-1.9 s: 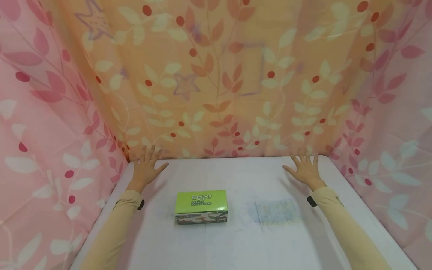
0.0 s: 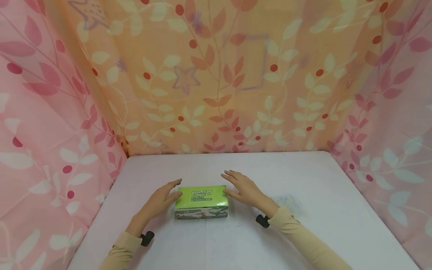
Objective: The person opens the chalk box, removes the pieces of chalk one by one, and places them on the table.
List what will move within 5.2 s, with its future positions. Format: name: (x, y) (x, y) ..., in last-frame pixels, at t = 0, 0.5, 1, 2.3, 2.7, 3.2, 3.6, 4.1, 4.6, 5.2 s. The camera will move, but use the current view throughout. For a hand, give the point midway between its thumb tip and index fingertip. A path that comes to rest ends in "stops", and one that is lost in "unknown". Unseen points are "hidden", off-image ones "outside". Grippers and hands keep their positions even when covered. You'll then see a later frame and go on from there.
left hand: (180, 188) (183, 201) (184, 202) (182, 201) (181, 198) (180, 198) (182, 199) (182, 201) (183, 199) (186, 197)
right hand: (222, 185) (213, 201) (212, 200) (215, 181) (218, 170) (221, 172) (224, 176) (223, 179) (221, 180) (210, 200)

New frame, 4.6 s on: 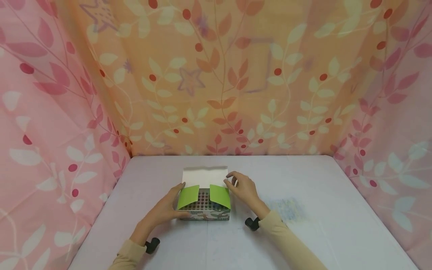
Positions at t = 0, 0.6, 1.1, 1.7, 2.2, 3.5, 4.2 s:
left hand: (186, 200) (188, 198) (184, 197) (175, 195) (172, 196) (188, 194) (203, 204)
right hand: (224, 181) (213, 201) (222, 194) (233, 194) (235, 198) (235, 185) (214, 209)

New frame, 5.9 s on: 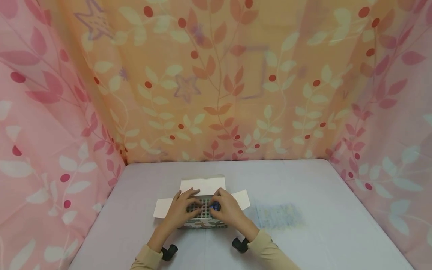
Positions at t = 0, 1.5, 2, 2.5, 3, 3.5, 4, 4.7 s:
light blue chalk stick: (212, 205) (222, 194) (239, 191) (258, 199) (260, 216) (257, 220) stops
right hand: (209, 209) (225, 186) (243, 182) (261, 190) (260, 206) (254, 209) (253, 211) (253, 199)

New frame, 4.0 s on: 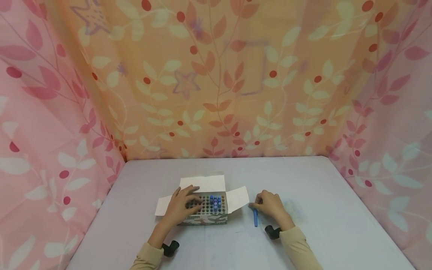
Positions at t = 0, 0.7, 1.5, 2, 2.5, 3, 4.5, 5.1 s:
right hand: (253, 208) (253, 197) (238, 180) (219, 190) (212, 197) (210, 204) (210, 196) (215, 189)

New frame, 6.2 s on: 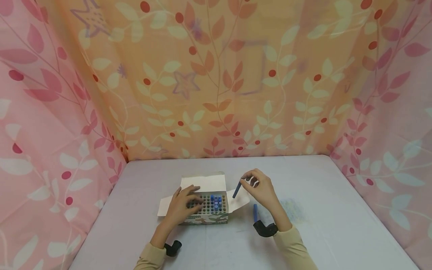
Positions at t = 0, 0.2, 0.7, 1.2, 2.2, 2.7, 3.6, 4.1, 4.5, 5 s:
dark blue chalk stick: (237, 190) (241, 191) (250, 193) (259, 197) (263, 214) (261, 214) stops
right hand: (241, 182) (246, 182) (255, 185) (263, 189) (261, 203) (260, 206) (258, 204) (256, 203) (252, 189) (232, 185)

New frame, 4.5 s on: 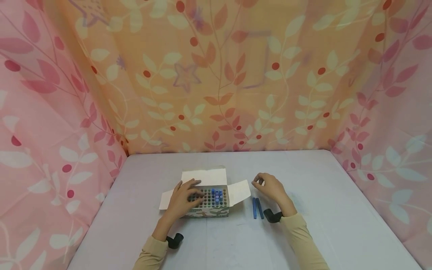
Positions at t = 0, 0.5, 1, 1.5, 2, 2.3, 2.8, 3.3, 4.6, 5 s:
bright blue chalk stick: hidden hidden hidden hidden (214, 192) (214, 195) (225, 187) (245, 183) (266, 195) (268, 203)
right hand: (253, 184) (233, 180) (212, 193) (211, 193) (211, 192) (212, 189) (225, 181) (246, 175) (267, 186) (268, 194)

